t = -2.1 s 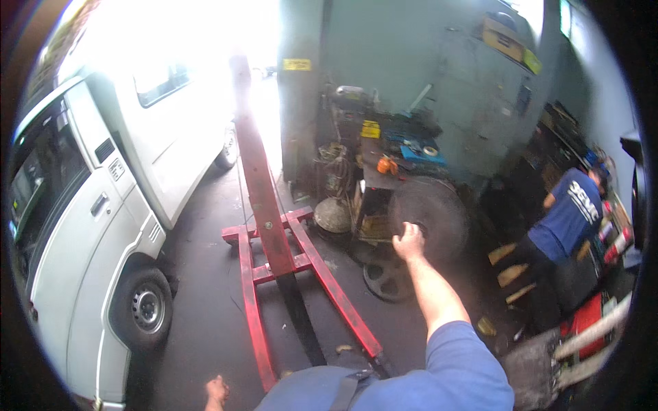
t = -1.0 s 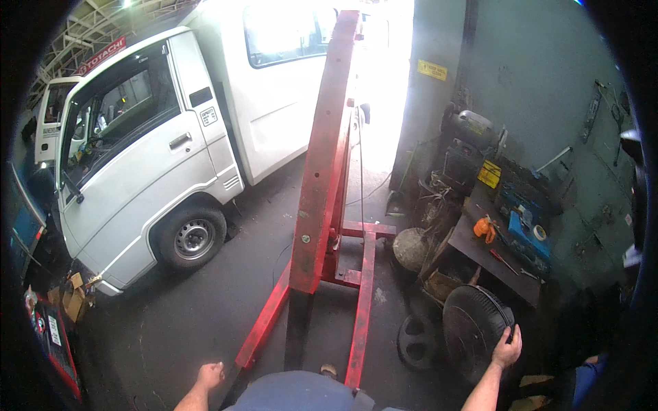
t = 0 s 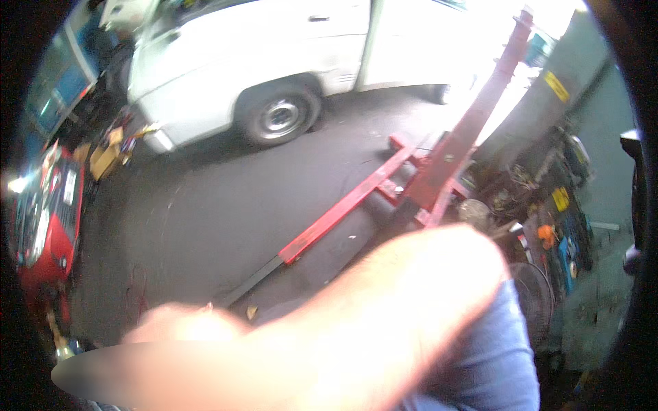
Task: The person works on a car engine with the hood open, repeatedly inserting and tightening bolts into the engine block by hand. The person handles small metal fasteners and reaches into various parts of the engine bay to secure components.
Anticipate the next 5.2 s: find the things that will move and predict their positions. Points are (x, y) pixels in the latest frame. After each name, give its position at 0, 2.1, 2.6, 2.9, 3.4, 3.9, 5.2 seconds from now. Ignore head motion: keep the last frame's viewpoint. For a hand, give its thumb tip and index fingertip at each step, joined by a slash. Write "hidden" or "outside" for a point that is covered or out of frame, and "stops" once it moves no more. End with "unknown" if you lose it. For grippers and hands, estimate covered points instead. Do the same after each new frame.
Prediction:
handful of metal bolts: hidden (62, 215) (53, 210) (50, 214) (44, 213) hidden hidden
small silver bolt: hidden hidden hidden (46, 201) (50, 187) (43, 191) (45, 196)
left hand: (210, 303)/(214, 314) (61, 211)/(63, 208) (52, 208)/(55, 203) (49, 215)/(49, 213) (43, 214)/(44, 211) stops
right hand: outside/(207, 386) (56, 207)/(56, 208) (49, 199)/(50, 200) (45, 199)/(46, 203) (49, 187)/(50, 188) (43, 191)/(44, 192) (45, 197)/(45, 195)

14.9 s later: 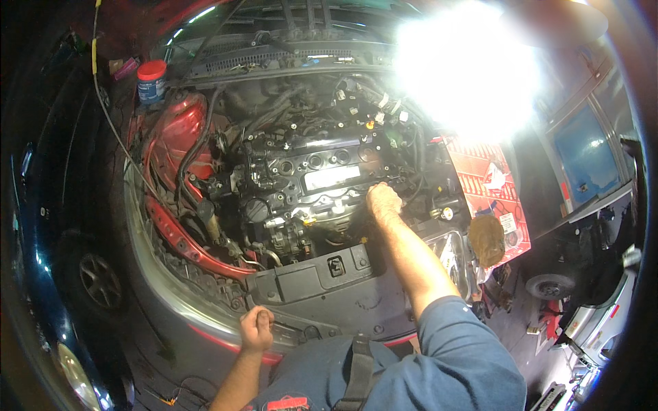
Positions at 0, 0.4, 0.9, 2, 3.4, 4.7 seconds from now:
handful of metal bolts: hidden hidden hidden (351, 358) (298, 334) (297, 332)
small silver bolt: hidden hidden hidden (372, 352) (397, 178) (393, 179)
left hand: (263, 311)/(269, 321) (263, 312)/(270, 320) (262, 311)/(269, 319) (351, 338)/(358, 347) (283, 321)/(292, 330) (282, 319)/(292, 327)
right hand: (376, 186)/(379, 193) (375, 187)/(379, 193) (372, 187)/(376, 197) (376, 354)/(376, 340) (396, 182)/(398, 174) (395, 183)/(397, 176)

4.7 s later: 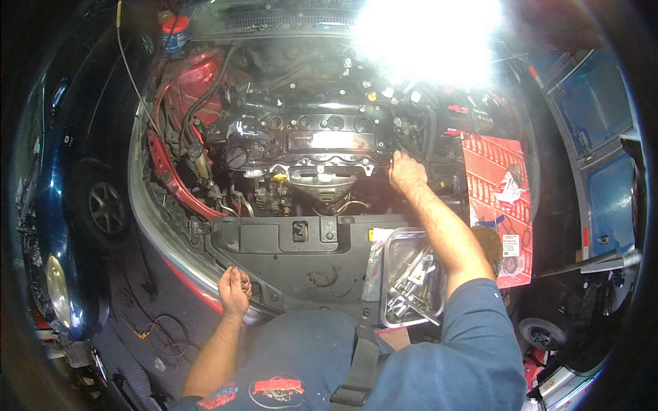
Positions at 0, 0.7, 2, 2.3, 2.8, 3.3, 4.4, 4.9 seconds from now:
handful of metal bolts: (245, 286) (244, 286) (243, 287) (242, 286) (243, 286) (236, 282) (286, 287) hidden
small silver bolt: (393, 160) (394, 157) (391, 160) (390, 160) (391, 159) (391, 159) (390, 162) (380, 149)
left hand: (233, 268)/(242, 280) (231, 267)/(240, 279) (231, 267)/(239, 278) (231, 268)/(239, 278) (231, 267)/(239, 278) (228, 264)/(239, 271) (290, 274)/(294, 275) (298, 271)/(300, 277)
right hand: (393, 164)/(399, 159) (394, 162)/(400, 160) (394, 165)/(398, 158) (393, 164)/(398, 158) (392, 165)/(398, 160) (391, 166)/(397, 162) (391, 164)/(397, 165) (395, 157)/(385, 149)

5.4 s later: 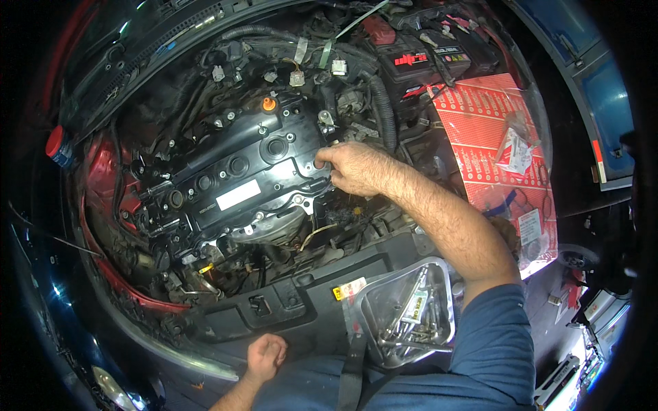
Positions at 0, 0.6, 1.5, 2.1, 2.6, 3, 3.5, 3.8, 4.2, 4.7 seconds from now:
handful of metal bolts: hidden hidden hidden hidden (289, 364) (290, 386) (308, 400) (279, 373) (252, 341) (253, 341)
small silver bolt: hidden hidden hidden hidden hidden hidden hidden outside (408, 341) (327, 117)
left hand: (277, 343)/(283, 346) (278, 344)/(283, 346) (277, 344)/(284, 346) (278, 342)/(284, 344) (283, 346)/(301, 343) (295, 377)/(300, 367) (324, 392)/(322, 383) (322, 402)/(323, 399) (240, 326)/(250, 335) (242, 330)/(250, 333)
right hand: (337, 174)/(323, 165) (337, 173)/(324, 165) (304, 115)/(299, 110) (305, 113)/(300, 107) (308, 365)/(299, 347) (304, 397)/(311, 381) outside/(343, 405) outside (395, 351)/(394, 338) (330, 125)/(335, 112)

